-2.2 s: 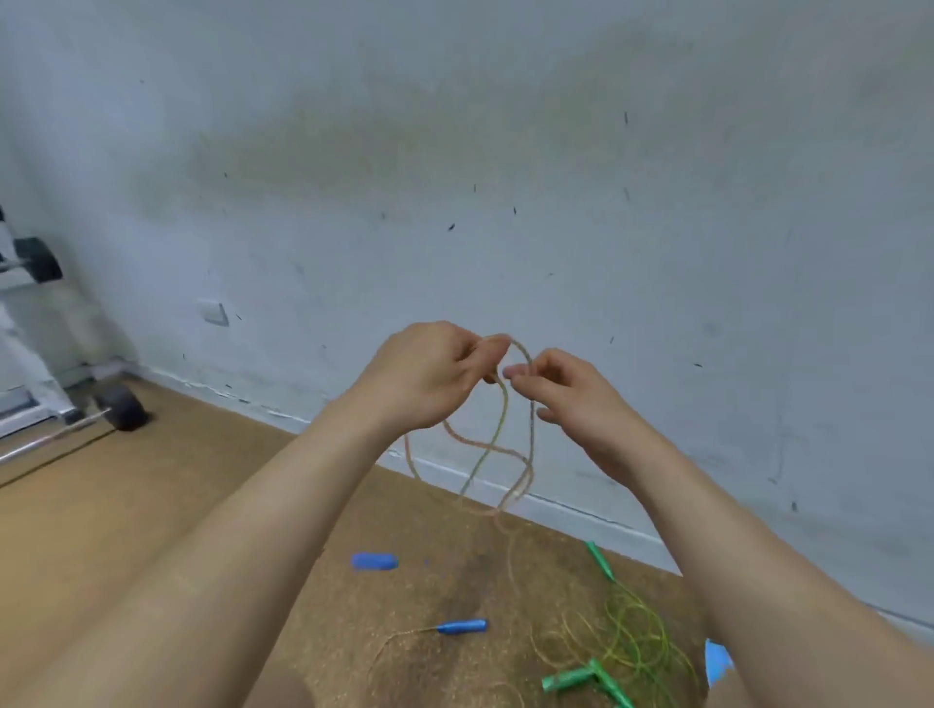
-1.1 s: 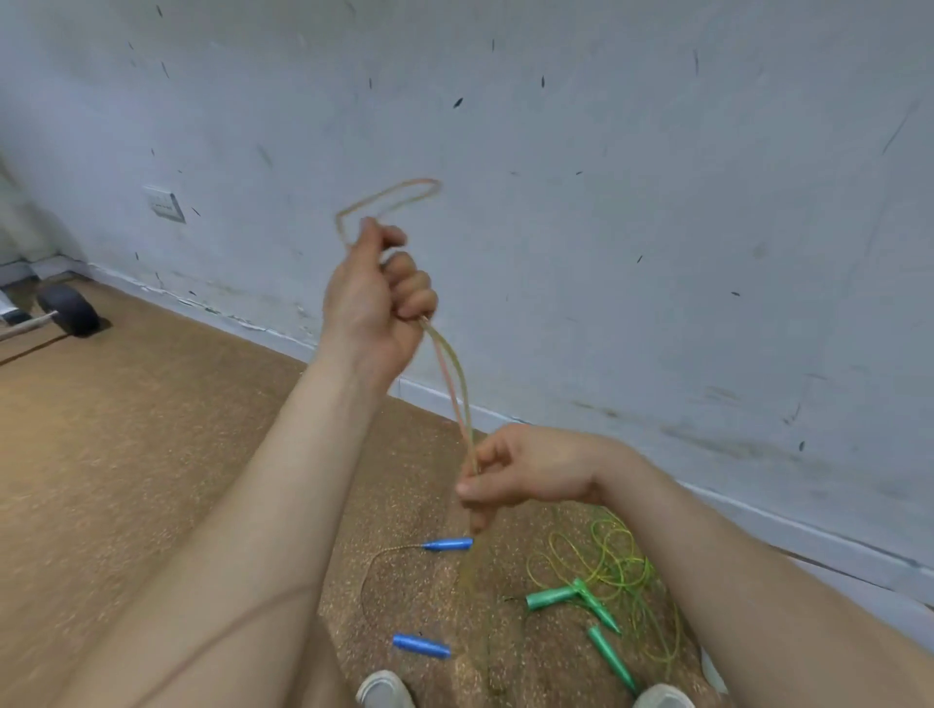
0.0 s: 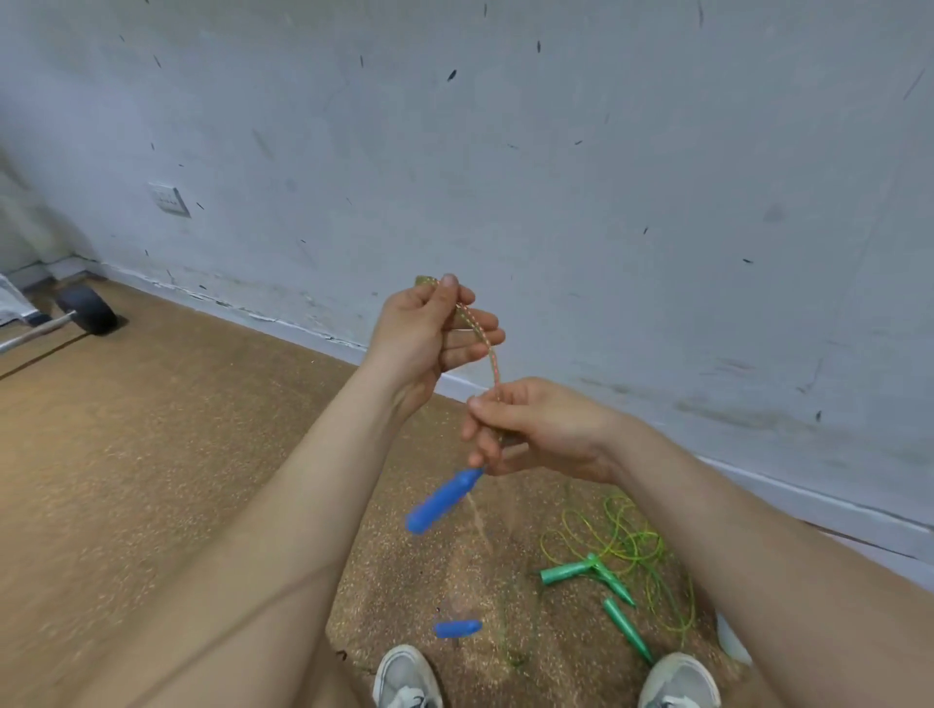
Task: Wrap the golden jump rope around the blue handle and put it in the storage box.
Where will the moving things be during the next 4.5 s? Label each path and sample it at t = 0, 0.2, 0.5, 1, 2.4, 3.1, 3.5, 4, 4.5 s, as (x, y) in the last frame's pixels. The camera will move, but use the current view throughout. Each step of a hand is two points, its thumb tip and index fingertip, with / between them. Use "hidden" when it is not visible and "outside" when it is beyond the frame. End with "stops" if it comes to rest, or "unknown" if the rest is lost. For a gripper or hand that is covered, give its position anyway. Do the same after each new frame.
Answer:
golden jump rope with blue handles: (467, 479) (527, 454) (585, 402) (593, 433) (540, 382) (535, 370) (538, 370) (576, 319) (558, 390)
left hand: (451, 276)/(469, 300) (400, 267)/(427, 285) (561, 466)/(570, 501) (455, 464)/(429, 493) (475, 294)/(484, 300) (481, 274)/(485, 304) (511, 285)/(478, 343) (538, 351)/(543, 358) (537, 400)/(545, 387)
right hand: (465, 404)/(465, 432) (490, 390)/(491, 418) (551, 308)/(539, 328) (665, 330)/(660, 358) (527, 344)/(518, 364) (510, 351)/(516, 395) (533, 328)/(496, 394) (553, 343)/(559, 348) (513, 426)/(545, 398)

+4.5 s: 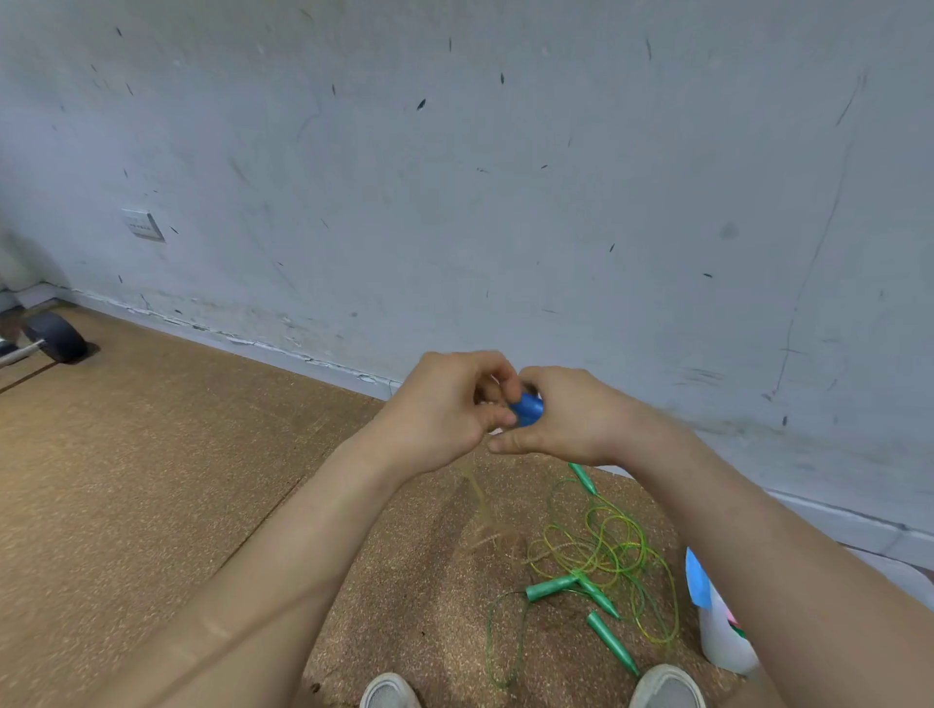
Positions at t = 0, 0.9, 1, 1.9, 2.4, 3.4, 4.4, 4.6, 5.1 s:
golden jump rope with blue handles: (527, 407) (538, 334) (536, 344) (528, 410) (511, 421) (557, 421) (525, 403) (530, 341) (546, 372)
left hand: (506, 418)/(514, 405) (507, 367)/(519, 390) (498, 367)/(511, 397) (519, 411)/(503, 399) (519, 404)/(499, 407) (544, 446)/(534, 443) (520, 369)/(515, 379) (519, 369)/(538, 382) (541, 390)/(536, 407)
right hand: (484, 444)/(516, 415) (523, 358)/(525, 353) (524, 371)/(533, 367) (523, 442)/(541, 420) (495, 436)/(518, 445) (526, 432)/(553, 453) (522, 327)/(550, 366) (557, 304)/(569, 335) (533, 356)/(547, 361)

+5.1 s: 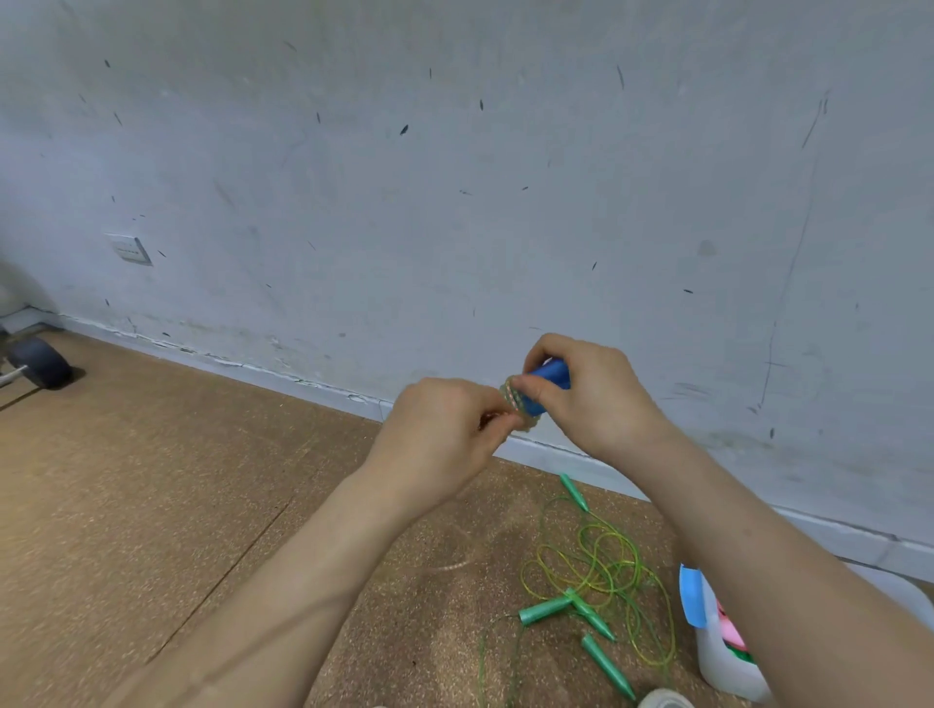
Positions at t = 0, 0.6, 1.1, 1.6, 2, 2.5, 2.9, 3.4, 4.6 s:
golden jump rope with blue handles: (525, 393) (516, 425) (575, 388) (613, 368) (564, 376) (494, 424) (465, 418) (476, 357) (468, 419)
left hand: (520, 411)/(516, 428) (503, 415)/(485, 417) (397, 425)/(403, 402) (349, 446)/(354, 424) (229, 457)/(231, 503) (486, 387)/(503, 385) (448, 380)/(462, 399) (472, 392)/(491, 406) (456, 386)/(461, 397)
right hand: (513, 377)/(527, 381) (495, 433)/(515, 413) (575, 370)/(591, 367) (628, 344)/(641, 354) (561, 358)/(581, 362) (484, 402)/(500, 400) (479, 395)/(467, 400) (500, 351)/(494, 338) (485, 370)/(454, 364)

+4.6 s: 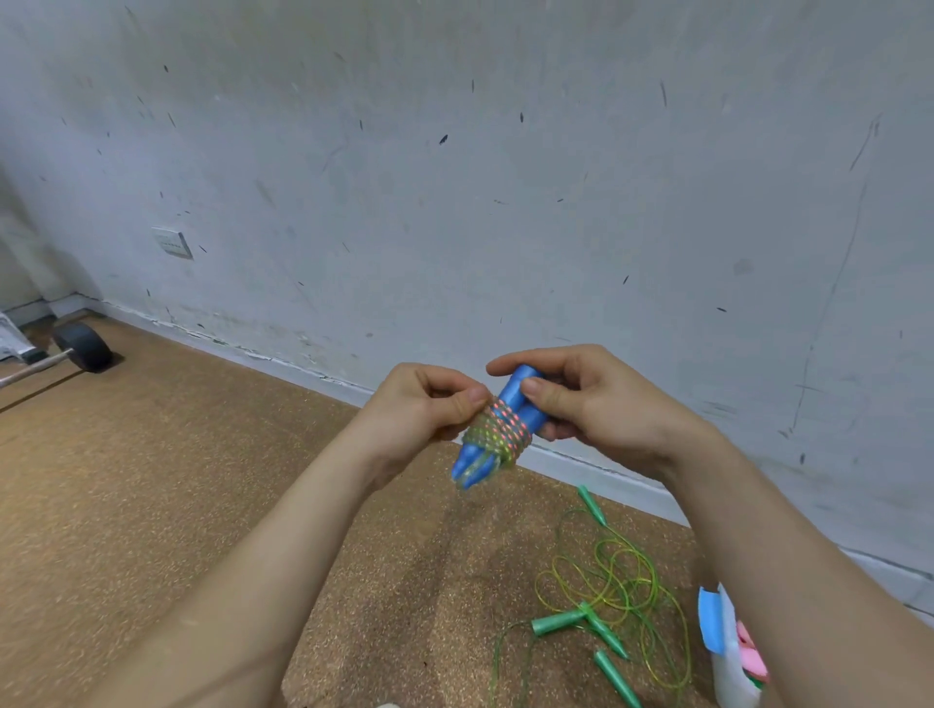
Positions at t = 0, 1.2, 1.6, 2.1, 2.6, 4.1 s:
golden jump rope with blue handles: (501, 428) (512, 429) (498, 377) (544, 391) (508, 448) (487, 432)
left hand: (490, 395)/(495, 405) (500, 398)/(501, 396) (490, 393)/(509, 393) (538, 429)/(520, 427) (489, 393)/(487, 392) (479, 389)/(493, 412)
right hand: (519, 381)/(490, 373) (518, 378)/(491, 358) (526, 354)/(521, 345) (526, 386)/(528, 373) (509, 392)/(485, 393) (508, 393)/(487, 394)

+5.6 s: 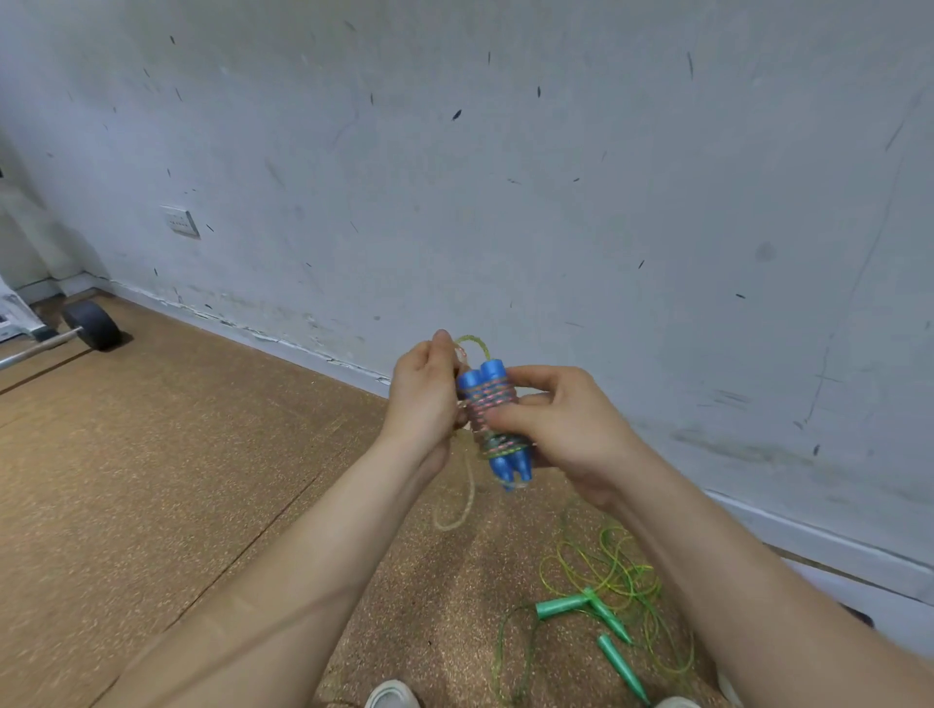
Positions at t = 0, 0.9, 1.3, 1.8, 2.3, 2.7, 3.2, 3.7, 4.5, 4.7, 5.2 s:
golden jump rope with blue handles: (498, 420) (533, 389) (538, 395) (537, 398) (503, 403) (518, 448) (524, 441) (497, 408) (526, 426) (525, 414) (506, 392)
left hand: (438, 330)/(452, 360) (564, 405)/(549, 379) (503, 384)/(504, 388) (518, 370)/(527, 359) (525, 355)/(501, 355) (534, 411)/(527, 405) (515, 395)/(526, 385) (503, 365)/(509, 374) (507, 409)/(485, 420) (523, 383)/(503, 408) (500, 358)/(512, 388)
right hand: (484, 418)/(477, 388) (533, 421)/(533, 395) (536, 408)/(523, 393) (537, 414)/(504, 354) (524, 410)/(508, 392) (522, 408)/(509, 420) (527, 389)/(514, 384) (527, 367)/(516, 368) (544, 382)/(527, 382) (552, 374)/(534, 367) (493, 421)/(482, 367)

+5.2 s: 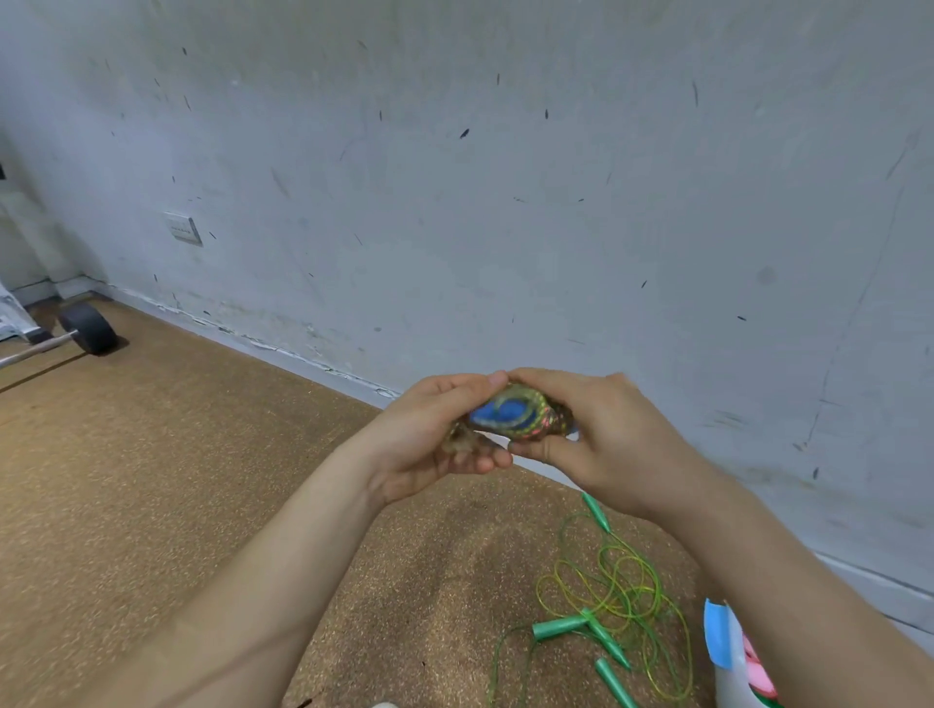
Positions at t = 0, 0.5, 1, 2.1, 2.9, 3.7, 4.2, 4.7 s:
golden jump rope with blue handles: (515, 413) (557, 402) (532, 413) (556, 414) (497, 439) (558, 410) (581, 401) (553, 393)
left hand: (509, 379)/(521, 409) (478, 397)/(493, 409) (409, 326)/(394, 343) (501, 403)/(490, 397) (507, 364)/(524, 366) (520, 357)/(498, 372) (555, 360)/(565, 356) (564, 361)/(550, 351)
right hand: (501, 442)/(491, 386) (535, 410)/(520, 414) (510, 423)/(500, 430) (537, 432)/(543, 435) (459, 452)/(485, 434) (562, 368)/(530, 372) (591, 347)/(555, 361) (561, 331)/(527, 356)

